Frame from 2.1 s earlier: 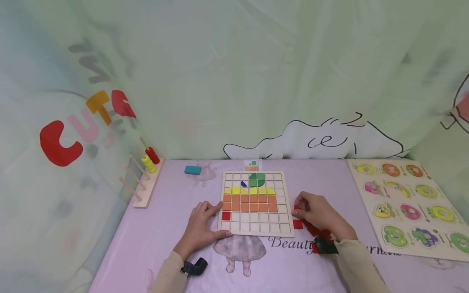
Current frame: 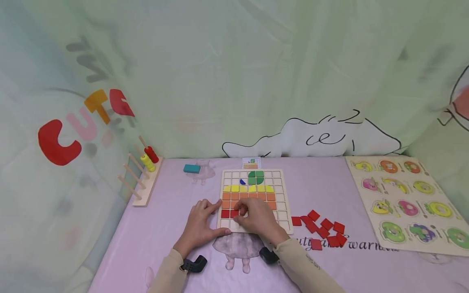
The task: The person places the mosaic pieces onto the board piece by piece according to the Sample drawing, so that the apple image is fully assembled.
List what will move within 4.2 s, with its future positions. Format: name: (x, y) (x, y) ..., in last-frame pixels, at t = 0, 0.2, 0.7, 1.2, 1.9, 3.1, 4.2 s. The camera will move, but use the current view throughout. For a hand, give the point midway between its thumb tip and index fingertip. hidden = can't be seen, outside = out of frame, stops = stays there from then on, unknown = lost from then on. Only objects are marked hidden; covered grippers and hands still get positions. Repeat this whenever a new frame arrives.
red square tile: (296, 221) (296, 221) (296, 221) (296, 217) (283, 200) (243, 213) (244, 214)
right hand: (246, 214) (252, 211) (315, 211) (306, 217) (292, 201) (255, 214) (324, 214)

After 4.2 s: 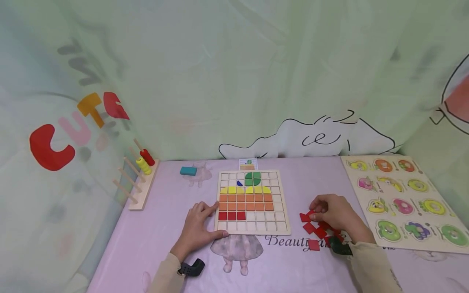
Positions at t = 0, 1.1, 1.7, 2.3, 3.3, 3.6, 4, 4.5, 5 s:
red square tile: (311, 214) (256, 212) (251, 215) stops
red square tile: (309, 228) (309, 228) (309, 228) (309, 228) (309, 228) (309, 228) (308, 223) (311, 213) (284, 210)
right hand: (321, 214) (270, 211) (263, 216) (272, 211) (283, 209) (314, 222) (315, 224) (317, 214) (295, 210)

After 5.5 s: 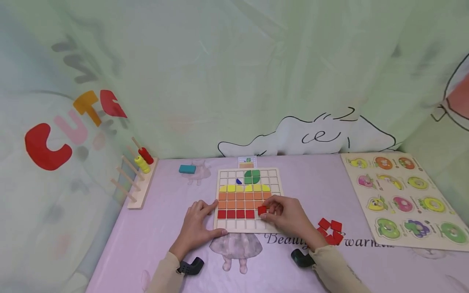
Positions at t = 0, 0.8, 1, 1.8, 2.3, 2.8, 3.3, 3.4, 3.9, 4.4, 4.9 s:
red square tile: (324, 224) (324, 224) (324, 224) (324, 224) (318, 220) (315, 220) (297, 206) (287, 207) (269, 213) stops
right hand: (273, 212) (272, 214) (272, 214) (332, 214) (331, 221) (325, 220) (306, 205) (297, 206) (281, 214) (281, 214) (312, 214)

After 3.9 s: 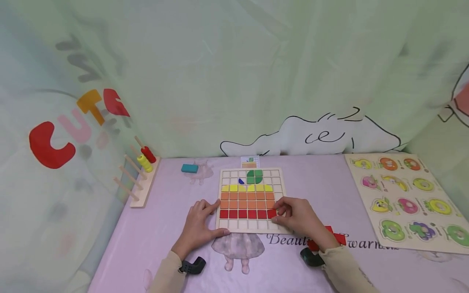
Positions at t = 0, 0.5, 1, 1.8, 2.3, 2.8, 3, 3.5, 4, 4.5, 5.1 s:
red square tile: (312, 245) (312, 245) (312, 245) (310, 239) (301, 219) (306, 208) stops
red quarter-circle tile: (305, 218) (305, 218) (305, 218) (305, 218) (305, 218) (305, 218) (305, 218) (296, 217) (298, 211) (286, 209) (268, 210)
right hand: (284, 215) (284, 214) (315, 214) (318, 239) (312, 217) (316, 209) (311, 217) (307, 220) (306, 214) (297, 203) (278, 210)

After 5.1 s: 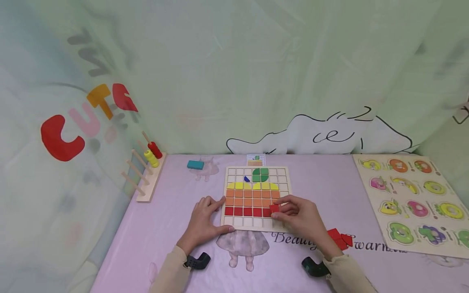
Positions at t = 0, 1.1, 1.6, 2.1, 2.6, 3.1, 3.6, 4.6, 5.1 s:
red square tile: (312, 207) (312, 207) (312, 207) (312, 207) (311, 209) (310, 210) (302, 200) (238, 221) (237, 221)
red quarter-circle tile: (275, 209) (228, 220) stops
right hand: (284, 209) (239, 223) (239, 221) (240, 219) (288, 204) (322, 212) (310, 197) (250, 222) (252, 220)

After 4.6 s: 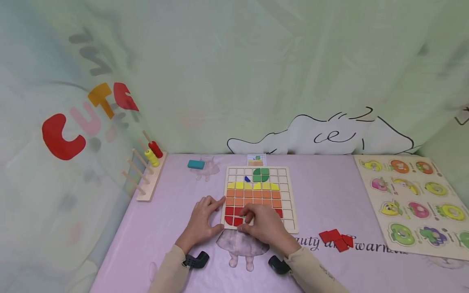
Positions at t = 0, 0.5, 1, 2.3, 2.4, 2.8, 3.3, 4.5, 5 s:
red square tile: (325, 237) (325, 237) (325, 237) (272, 213) (263, 213) (249, 219) stops
red square tile: (334, 234) (334, 234) (334, 234) (334, 234) (334, 234) (334, 234) (334, 234) (334, 232) (323, 215)
right hand: (251, 222) (252, 220) (317, 222) (283, 212) (275, 214) (261, 222) (261, 221) (337, 232) (327, 218)

